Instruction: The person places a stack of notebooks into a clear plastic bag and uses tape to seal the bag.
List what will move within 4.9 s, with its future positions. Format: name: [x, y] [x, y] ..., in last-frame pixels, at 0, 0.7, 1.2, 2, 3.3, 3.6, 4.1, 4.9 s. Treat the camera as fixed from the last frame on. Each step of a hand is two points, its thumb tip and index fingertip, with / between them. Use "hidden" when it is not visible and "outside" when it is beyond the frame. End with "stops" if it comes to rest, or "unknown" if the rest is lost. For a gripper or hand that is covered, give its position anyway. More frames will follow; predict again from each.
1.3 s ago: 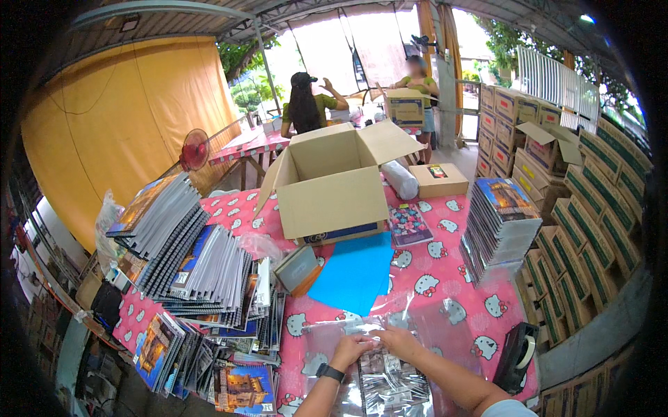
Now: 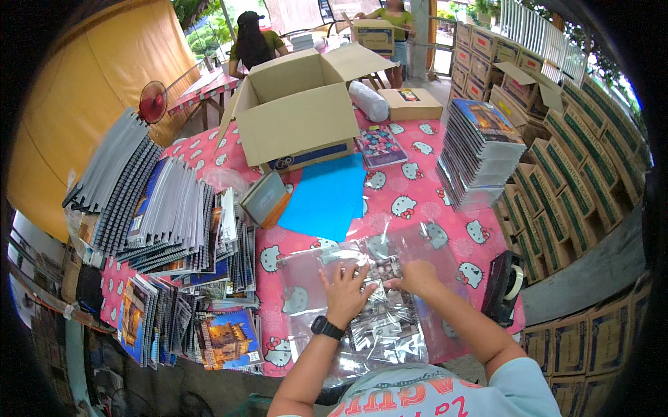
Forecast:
stack of notebooks in a clear plastic bag: [381, 311] [372, 307] [353, 283] [365, 306] [412, 284] [408, 281] [370, 295] [358, 318]
left hand: [374, 284]/[365, 264] [336, 311]/[328, 293] [348, 315]/[318, 276] [329, 325]/[321, 300] [380, 326]/[347, 287] [370, 321]/[334, 292] [354, 321]/[326, 289] [341, 268]/[334, 252]
right hand: [388, 287]/[408, 277] [414, 297]/[409, 282] [378, 301]/[389, 247] [429, 294]/[424, 280] [423, 319]/[422, 276] [424, 310]/[430, 279] [404, 311]/[406, 283] [408, 317]/[403, 308]

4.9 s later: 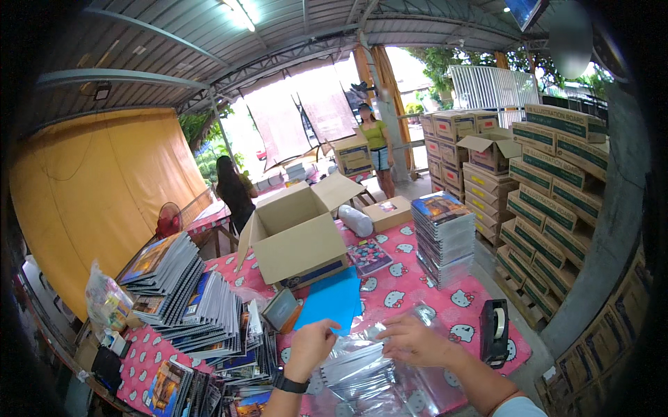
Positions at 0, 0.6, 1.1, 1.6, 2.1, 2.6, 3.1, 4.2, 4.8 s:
stack of notebooks in a clear plastic bag: [358, 373] [348, 387] [348, 387] [360, 377] [366, 366] [361, 370] [359, 371] [355, 374] [367, 365]

